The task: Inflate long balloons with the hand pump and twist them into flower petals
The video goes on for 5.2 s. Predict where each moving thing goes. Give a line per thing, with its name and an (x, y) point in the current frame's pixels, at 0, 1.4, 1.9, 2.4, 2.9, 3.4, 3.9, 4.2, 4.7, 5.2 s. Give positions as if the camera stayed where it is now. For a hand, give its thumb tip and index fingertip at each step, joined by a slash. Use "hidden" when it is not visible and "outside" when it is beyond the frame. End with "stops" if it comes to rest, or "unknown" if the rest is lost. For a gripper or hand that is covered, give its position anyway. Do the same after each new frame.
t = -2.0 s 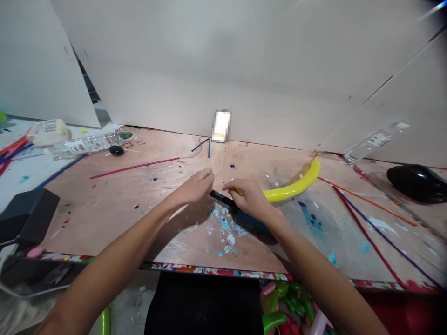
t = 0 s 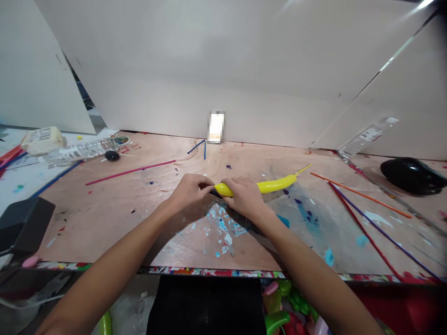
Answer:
long yellow balloon: (264, 187) (221, 181) (219, 179) (213, 179) (209, 182) (208, 178) (212, 189) (222, 179) (218, 175) (217, 170)
left hand: (212, 187)/(217, 188) (193, 171)/(195, 172) (182, 172)/(182, 174) (176, 174)/(175, 174) (162, 170)/(162, 169) (159, 171)/(159, 171) (167, 175)/(167, 175) (215, 181)/(215, 177) (209, 179)/(201, 186) (194, 176)/(186, 184)
right hand: (224, 195)/(223, 185) (229, 183)/(229, 187) (237, 180)/(236, 187) (243, 186)/(241, 189) (254, 191)/(249, 191) (258, 189)/(256, 191) (254, 192)/(251, 194) (255, 173)/(253, 174) (266, 162)/(265, 164) (270, 164)/(269, 164)

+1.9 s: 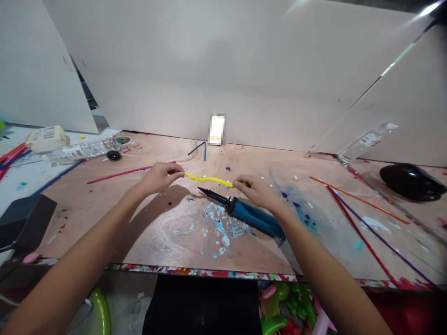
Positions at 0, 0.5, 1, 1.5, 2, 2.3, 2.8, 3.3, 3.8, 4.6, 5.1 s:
long yellow balloon: (218, 181) (212, 180) (208, 183) (207, 179) (211, 190) (221, 180) (217, 176) (216, 172) (215, 161) (199, 169) (211, 182)
left hand: (182, 173)/(182, 175) (176, 175)/(175, 174) (162, 170)/(162, 170) (159, 171)/(159, 171) (167, 175)/(166, 175) (214, 182)/(214, 178) (208, 179)/(200, 187) (193, 177)/(185, 184) (199, 161)/(197, 167) (188, 157)/(201, 156) (208, 183)/(207, 186)
right hand: (236, 182)/(234, 189) (242, 188)/(240, 191) (253, 193)/(248, 193) (256, 191)/(254, 193) (252, 194)/(249, 195) (253, 175)/(252, 176) (264, 165)/(264, 166) (268, 166)/(268, 167) (260, 152)/(261, 150) (211, 190)/(208, 187) (215, 185)/(214, 186)

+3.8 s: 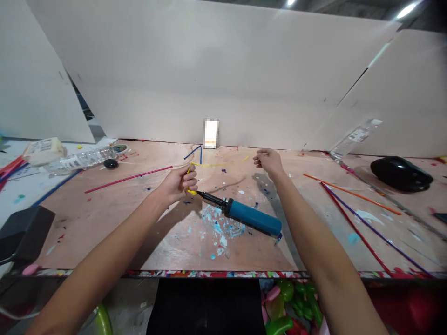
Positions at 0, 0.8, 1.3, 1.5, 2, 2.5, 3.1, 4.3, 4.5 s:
long yellow balloon: (210, 166) (194, 174) (207, 185) (207, 187) (205, 187) (198, 186) (196, 187) (219, 167) (225, 173)
blue and black hand pump: (243, 213) (243, 213) (243, 213) (243, 213) (241, 212) (232, 199) (231, 199) (227, 204) (229, 208)
left hand: (194, 166)/(192, 172) (183, 163)/(196, 162) (203, 186)/(203, 189) (206, 190)/(209, 190) (202, 183)/(203, 182) (200, 181)/(202, 181) (201, 183)/(203, 182) (231, 145)/(232, 154) (238, 150)/(239, 157)
right hand: (253, 154)/(254, 153) (206, 193)/(204, 191) (210, 188)/(209, 190) (209, 191)/(208, 192) (207, 203)/(207, 195) (218, 194)/(216, 189) (217, 196)/(214, 189) (241, 150)/(234, 149) (249, 149)/(241, 154)

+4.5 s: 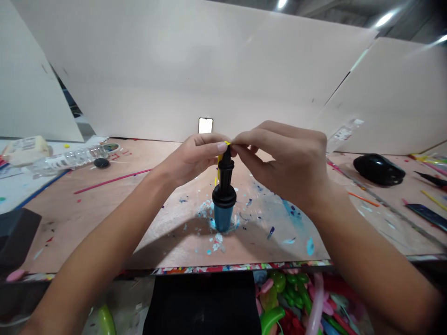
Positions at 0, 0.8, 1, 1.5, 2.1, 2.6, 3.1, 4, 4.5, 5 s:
long yellow balloon: (219, 167) (224, 167) (222, 173) (222, 181) (224, 181) (246, 152) (240, 157) (235, 134) (196, 172) (169, 151)
blue and black hand pump: (223, 200) (225, 206) (225, 205) (226, 206) (228, 207) (229, 207) (225, 214) (228, 203) (201, 207) (187, 239)
left hand: (231, 145)/(232, 152) (228, 152)/(230, 151) (229, 149)/(234, 149) (235, 151)/(238, 152) (236, 154)/(239, 157) (233, 163)/(238, 168) (223, 168)/(233, 175) (233, 138)/(242, 146) (175, 136)/(176, 137) (150, 131)/(148, 131)
right hand: (242, 144)/(234, 149) (250, 146)/(244, 155) (251, 148)/(244, 154) (254, 152)/(246, 159) (257, 156)/(249, 163) (256, 163)/(257, 175) (253, 173)/(253, 184) (229, 201)/(248, 170) (204, 221)/(204, 203) (202, 262)/(199, 234)

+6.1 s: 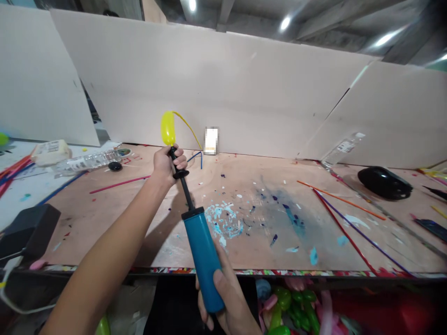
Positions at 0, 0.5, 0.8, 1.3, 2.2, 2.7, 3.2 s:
long yellow balloon: (170, 121) (181, 142) (191, 145) (178, 110) (203, 126) (214, 141) (213, 115)
blue and black hand pump: (200, 242) (217, 247) (211, 242) (200, 274) (186, 275) (200, 261) (184, 280)
left hand: (174, 146)/(174, 147) (191, 168)/(192, 170) (195, 173)/(197, 175) (177, 154)/(176, 155) (176, 157)/(177, 158) (191, 183)/(196, 187) (180, 155)/(182, 157)
right hand: (217, 270)/(211, 242) (238, 264)/(221, 243) (227, 257)/(210, 244) (218, 319)/(216, 266) unknown

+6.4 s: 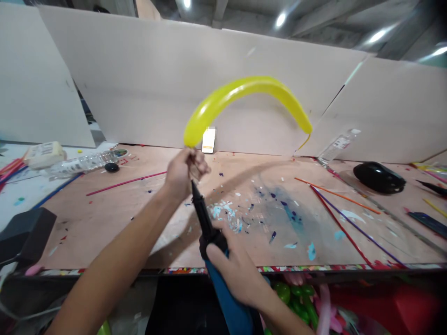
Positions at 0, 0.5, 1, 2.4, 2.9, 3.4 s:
long yellow balloon: (248, 86) (257, 164) (262, 191) (193, 143) (228, 148) (277, 171)
blue and black hand pump: (220, 265) (242, 216) (246, 217) stops
left hand: (194, 151)/(195, 157) (196, 184)/(196, 192) (194, 190)/(193, 197) (110, 171)/(105, 171) (152, 171)/(146, 176) (185, 178)/(182, 184)
right hand: (210, 244)/(207, 233) (223, 215)/(222, 201) (211, 197)/(219, 189) (281, 170)/(285, 168) (265, 166)/(268, 146) (233, 175)/(231, 164)

